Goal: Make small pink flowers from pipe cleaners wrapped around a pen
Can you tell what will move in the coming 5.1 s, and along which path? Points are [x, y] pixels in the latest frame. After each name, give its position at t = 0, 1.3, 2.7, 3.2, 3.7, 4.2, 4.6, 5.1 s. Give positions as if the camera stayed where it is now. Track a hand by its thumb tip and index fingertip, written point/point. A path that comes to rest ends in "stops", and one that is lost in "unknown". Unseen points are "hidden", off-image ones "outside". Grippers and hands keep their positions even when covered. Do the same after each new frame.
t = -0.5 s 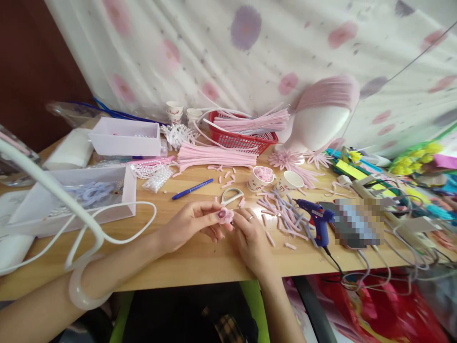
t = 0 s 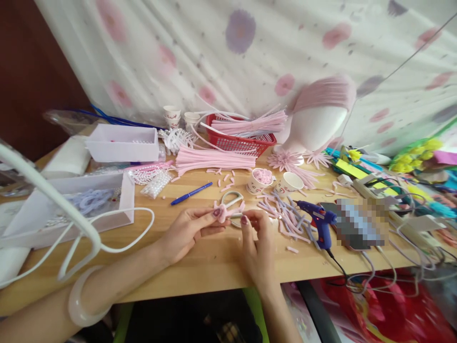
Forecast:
small pink pipe cleaner flower: [221, 212] [223, 224] [209, 198] [211, 204] [208, 204] [207, 199] [202, 190] [201, 182]
white-handled scissors: [231, 207] [231, 207] [259, 204] [229, 218] [225, 219] [234, 210] [232, 224] [230, 229]
left hand: [223, 212]/[227, 214] [222, 214]/[224, 230] [198, 200]/[205, 201] [203, 213]/[214, 214] [204, 211]/[213, 212] [201, 202]/[209, 203] [197, 194]/[199, 200] [200, 186]/[192, 186]
right hand: [244, 217]/[240, 214] [231, 222]/[230, 238] [264, 223]/[272, 215] [225, 243]/[235, 220] [225, 229]/[236, 225] [234, 218]/[245, 218] [233, 233]/[240, 229] [227, 250]/[233, 230]

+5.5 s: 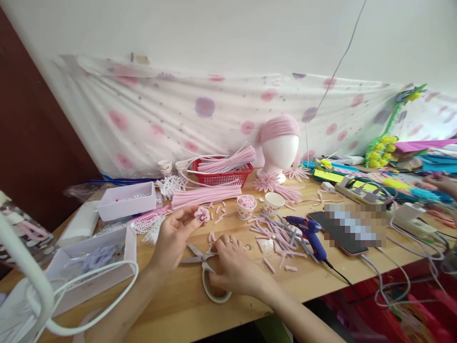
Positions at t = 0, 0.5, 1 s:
small pink pipe cleaner flower: [202, 215] [227, 223] [230, 227]
left hand: [205, 215]/[200, 208] [227, 222]/[227, 223] [227, 225]/[228, 227]
right hand: [213, 271]/[213, 257] [230, 226]/[233, 238] [235, 230]/[235, 243]

